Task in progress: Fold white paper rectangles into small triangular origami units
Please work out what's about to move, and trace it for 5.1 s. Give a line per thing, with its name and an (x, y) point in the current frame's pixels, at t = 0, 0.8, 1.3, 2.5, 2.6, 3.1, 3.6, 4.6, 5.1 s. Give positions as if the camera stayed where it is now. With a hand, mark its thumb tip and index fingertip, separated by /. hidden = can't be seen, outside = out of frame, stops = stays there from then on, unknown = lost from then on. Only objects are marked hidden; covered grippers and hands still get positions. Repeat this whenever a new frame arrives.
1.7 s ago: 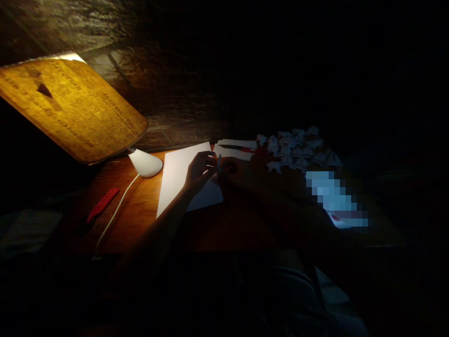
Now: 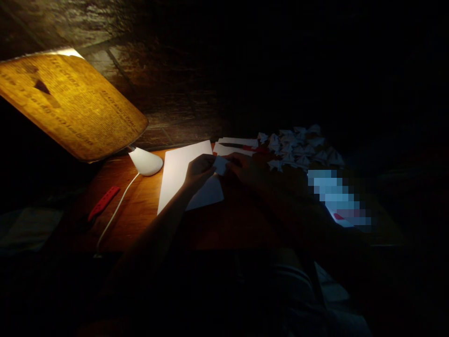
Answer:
small folded white paper: (220, 166) (219, 163) (223, 162) (220, 171) (221, 171) (219, 165) (217, 166) (217, 170) (221, 175)
left hand: (218, 167)/(216, 160) (219, 167)/(216, 163) (220, 171)/(222, 169) (225, 172)/(215, 173) (225, 172)/(214, 175) (218, 161)/(212, 169) (217, 161)/(208, 169) (224, 170)/(218, 163) (223, 175)/(217, 166)
right hand: (225, 164)/(223, 163) (223, 161)/(228, 160) (221, 169)/(221, 158) (222, 173)/(226, 172) (222, 173)/(225, 172) (220, 163)/(226, 171) (219, 164)/(227, 172) (220, 168)/(220, 166) (225, 173)/(223, 168)

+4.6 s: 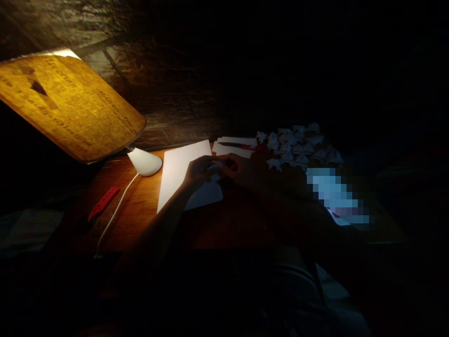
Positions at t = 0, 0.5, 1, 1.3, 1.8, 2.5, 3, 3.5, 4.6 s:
small folded white paper: (216, 169) (220, 175) (220, 177) (220, 176) (224, 176) stops
left hand: (223, 170)/(217, 163) (222, 174)/(216, 166) (226, 178)/(225, 175) stops
right hand: (219, 168)/(219, 165) (224, 173)/(223, 167) (225, 173)/(223, 168) (228, 171)/(225, 168) (231, 171)/(226, 169) (228, 170)/(232, 173) (233, 174)/(231, 174) (235, 173)/(231, 173) (234, 169)/(229, 169)

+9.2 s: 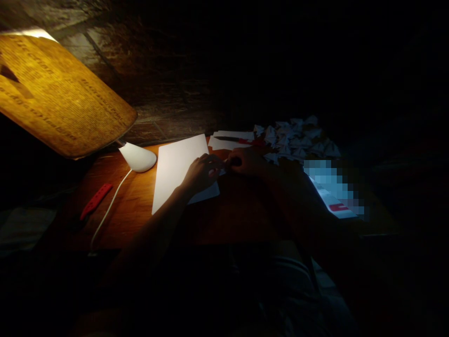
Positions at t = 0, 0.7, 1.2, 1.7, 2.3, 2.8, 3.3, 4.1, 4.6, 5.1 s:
right hand: (230, 168)/(228, 168) (228, 168)/(226, 165) (229, 167)/(226, 165) (230, 150)/(235, 144) (225, 150)/(235, 147) (226, 151)/(235, 147) (225, 166)/(230, 154) (230, 165)/(228, 157) (231, 166)/(228, 161) (231, 166)/(229, 162)

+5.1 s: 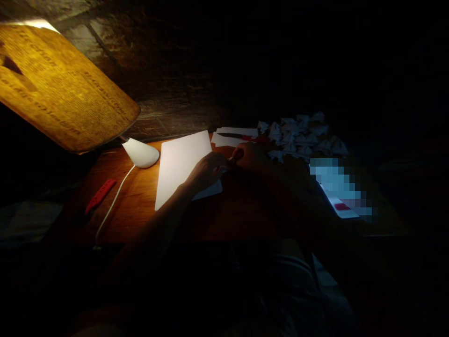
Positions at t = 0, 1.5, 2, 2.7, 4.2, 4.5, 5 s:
small folded white paper: (229, 165) (227, 166) (228, 167) (227, 166) (222, 160) stops
left hand: (225, 167)/(233, 168) (220, 168)/(230, 168) (220, 168)/(227, 168) (220, 168)/(227, 167) (220, 161)/(218, 157) (220, 157)/(219, 159) (221, 158)/(220, 161)
right hand: (234, 163)/(232, 159) (233, 162)/(233, 158) (230, 162)/(232, 157) (231, 162)/(232, 157) (223, 164)/(226, 164) (219, 159)/(223, 160) (221, 162)/(221, 164)

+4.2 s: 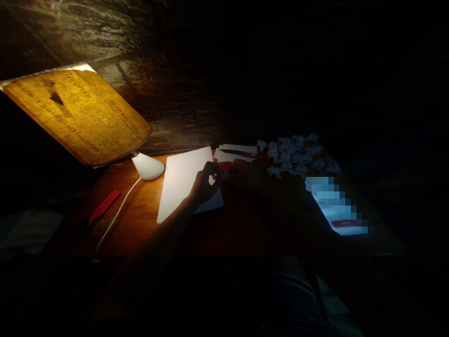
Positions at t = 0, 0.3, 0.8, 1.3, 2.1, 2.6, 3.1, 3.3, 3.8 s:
small folded white paper: (224, 175) (221, 174) (223, 176) (221, 178) (219, 178) (222, 176) (221, 177) (224, 180) (229, 187)
left hand: (221, 176)/(220, 172) (222, 172)/(221, 174) (223, 173)/(222, 176) (221, 170)/(219, 178) (222, 173)/(215, 179) (219, 170)/(217, 172) (224, 179)/(222, 170) (225, 181)/(223, 174) (231, 186)/(232, 182)
right hand: (224, 178)/(227, 178) (221, 175)/(224, 176) (223, 178)/(222, 179) (225, 174)/(225, 175) (222, 175)/(222, 168) (226, 177)/(223, 170) (228, 173)/(226, 171) (232, 181)/(227, 175) (241, 188)/(233, 185)

